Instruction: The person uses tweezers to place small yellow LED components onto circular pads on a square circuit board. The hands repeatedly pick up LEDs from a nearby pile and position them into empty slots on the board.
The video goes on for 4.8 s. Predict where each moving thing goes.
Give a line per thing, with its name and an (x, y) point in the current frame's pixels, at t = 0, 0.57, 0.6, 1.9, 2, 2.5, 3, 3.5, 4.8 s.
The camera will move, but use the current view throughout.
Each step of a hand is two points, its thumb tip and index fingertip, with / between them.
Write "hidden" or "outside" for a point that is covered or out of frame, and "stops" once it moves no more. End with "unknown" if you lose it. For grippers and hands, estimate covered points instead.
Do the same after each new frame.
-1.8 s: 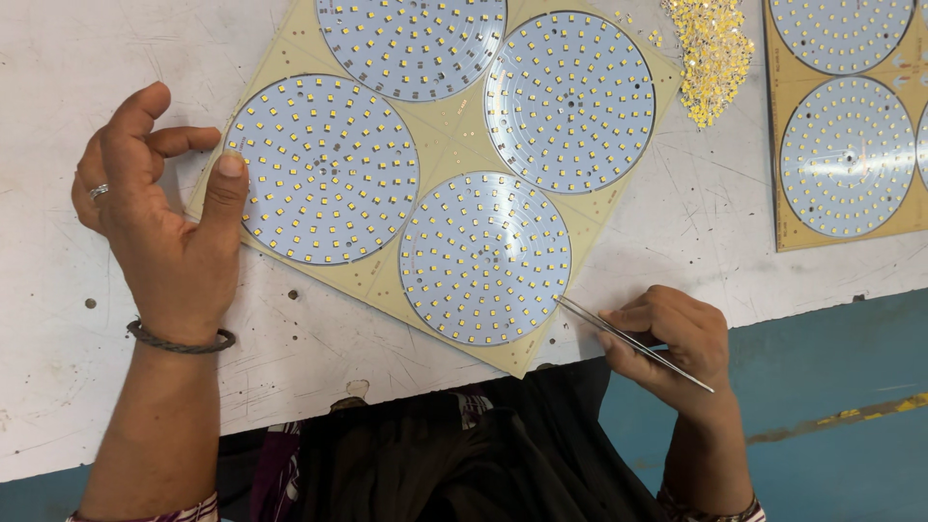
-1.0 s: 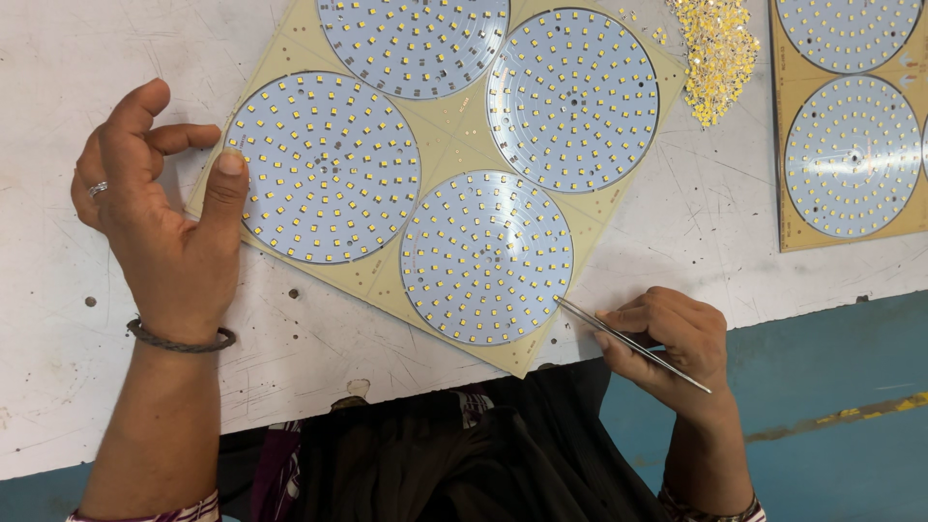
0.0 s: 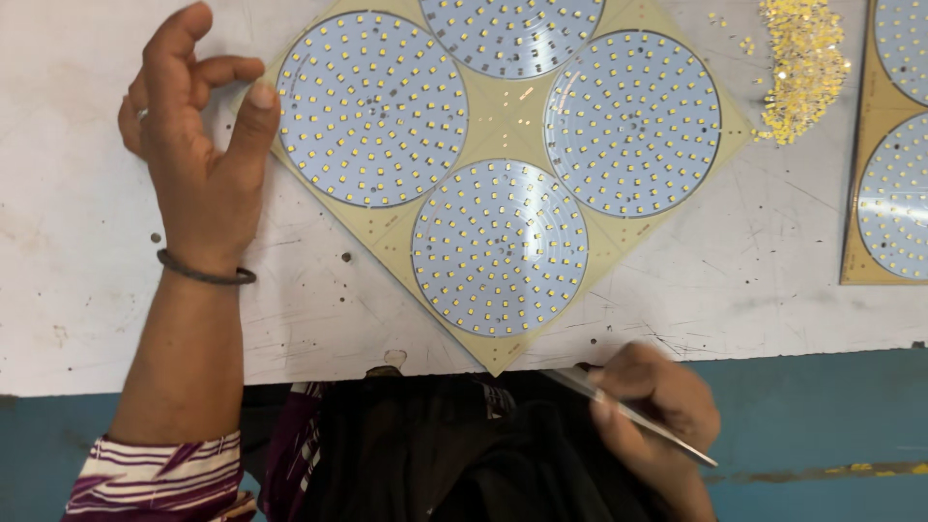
metal tweezers: (632, 416) (583, 376) (583, 376) (590, 353) (590, 352) (594, 346) (581, 344) (578, 343) (608, 344)
left hand: (276, 90)/(201, 16) (288, 95)/(214, 19) (287, 96)/(214, 21) (287, 102)/(206, 11) (284, 102)/(203, 10) (285, 95)/(207, 6) (283, 95)/(200, 2) (280, 95)/(201, 1) (281, 86)/outside
right hand: (587, 395)/(598, 384) (559, 350)/(581, 356) (558, 349)/(581, 356) (556, 333)/(582, 329) (556, 332)/(582, 328) (557, 326)/(580, 322) (548, 326)/(572, 319) (546, 323)/(568, 317) (574, 329)/(593, 321)

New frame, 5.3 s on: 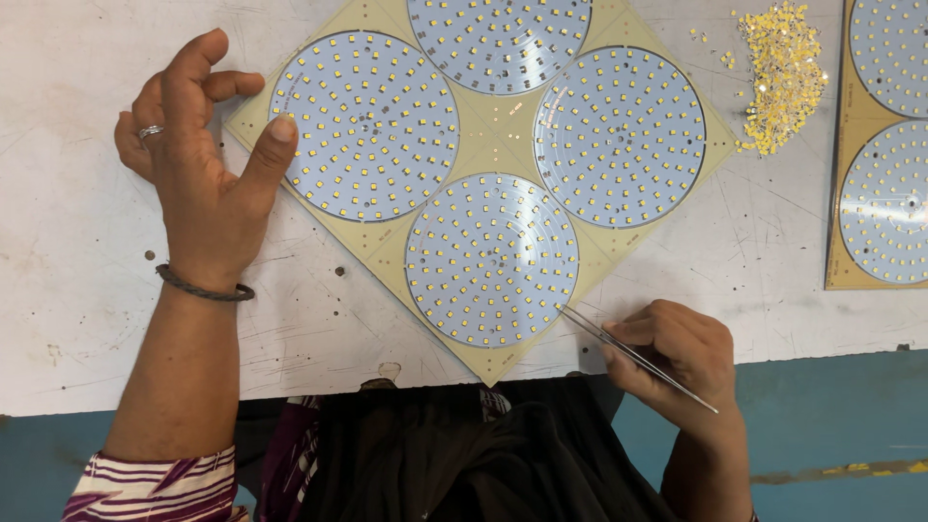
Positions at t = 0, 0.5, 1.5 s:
pale yellow square circuit board with four round LED pads: (496, 133) (493, 136) (474, 118)
metal tweezers: (638, 358) (632, 357) (585, 424)
left hand: (298, 118)/(220, 37) (294, 125)/(222, 47) (274, 126)/(220, 70)
right hand: (602, 345)/(625, 336) (590, 343)/(615, 337) (564, 434)/(565, 419)

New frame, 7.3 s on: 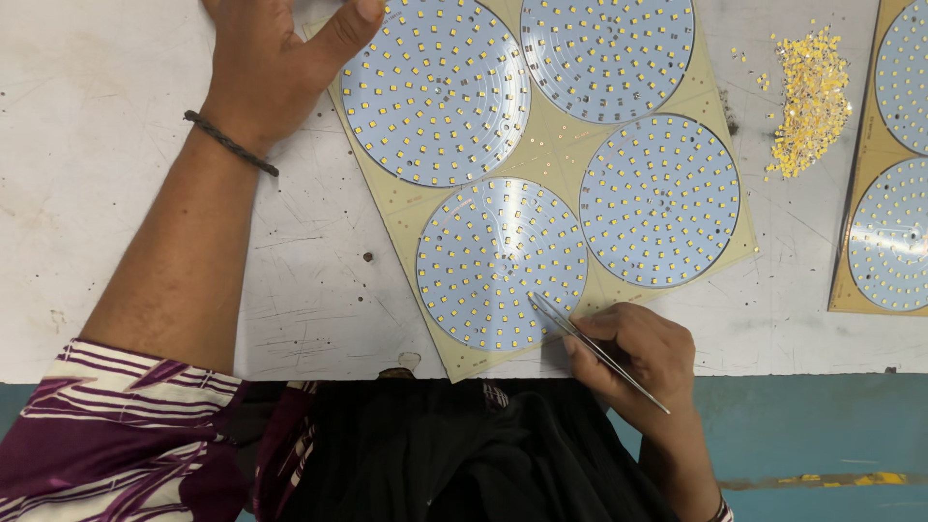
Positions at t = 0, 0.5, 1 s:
metal tweezers: (600, 354) (597, 352) (657, 406)
right hand: (567, 335)/(587, 327) (564, 333)/(581, 326) (606, 383)/(615, 381)

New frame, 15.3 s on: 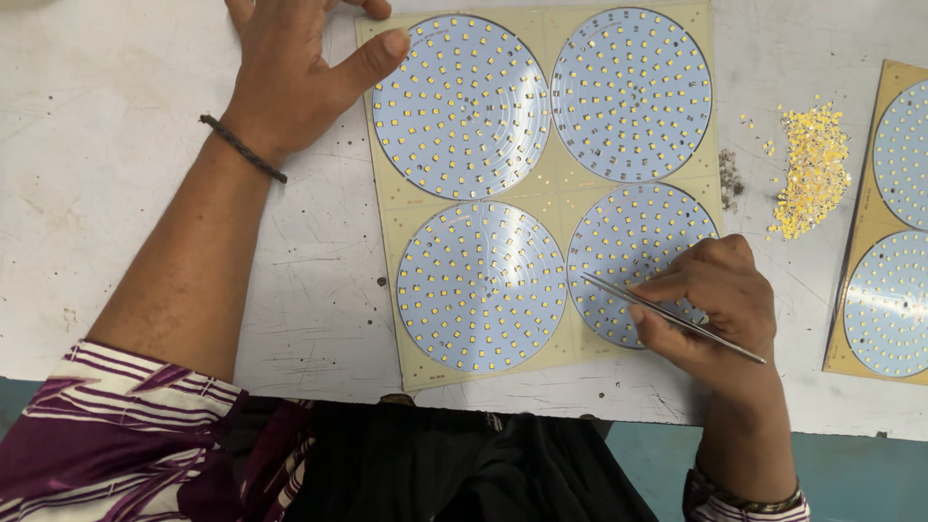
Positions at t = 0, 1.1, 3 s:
pale yellow square circuit board with four round LED pads: (557, 190) (561, 187) (582, 183)
metal tweezers: (674, 318) (693, 313) (582, 321)
left hand: (401, 49)/(375, 8) (419, 37)/outside (429, 24)/outside
right hand: (630, 308)/(644, 293) (657, 283)/(675, 283) (556, 295)/(575, 292)

